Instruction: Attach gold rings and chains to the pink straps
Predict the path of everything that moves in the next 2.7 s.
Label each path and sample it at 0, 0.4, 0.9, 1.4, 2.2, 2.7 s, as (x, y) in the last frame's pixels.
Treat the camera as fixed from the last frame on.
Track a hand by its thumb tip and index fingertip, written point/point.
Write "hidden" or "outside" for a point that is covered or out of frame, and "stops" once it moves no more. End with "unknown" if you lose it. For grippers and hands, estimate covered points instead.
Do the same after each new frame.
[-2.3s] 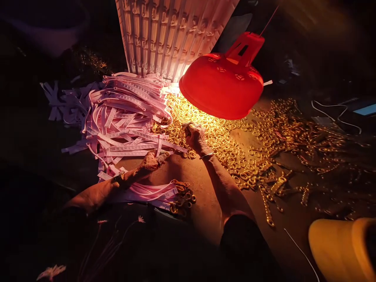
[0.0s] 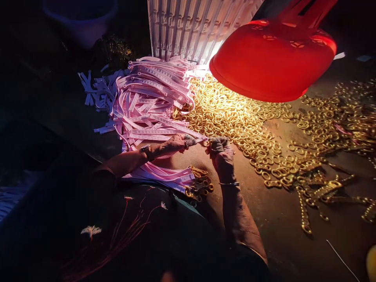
pink strap: (194, 141) (201, 145) (197, 148) (193, 148) (188, 175) (187, 172)
left hand: (197, 146)/(193, 147) (203, 146)/(194, 146) (203, 151)/(196, 151) (200, 154)/(193, 153) (197, 188)/(187, 189) (199, 186)/(189, 188)
right hand: (214, 138)/(213, 144) (211, 145)/(202, 147) unknown

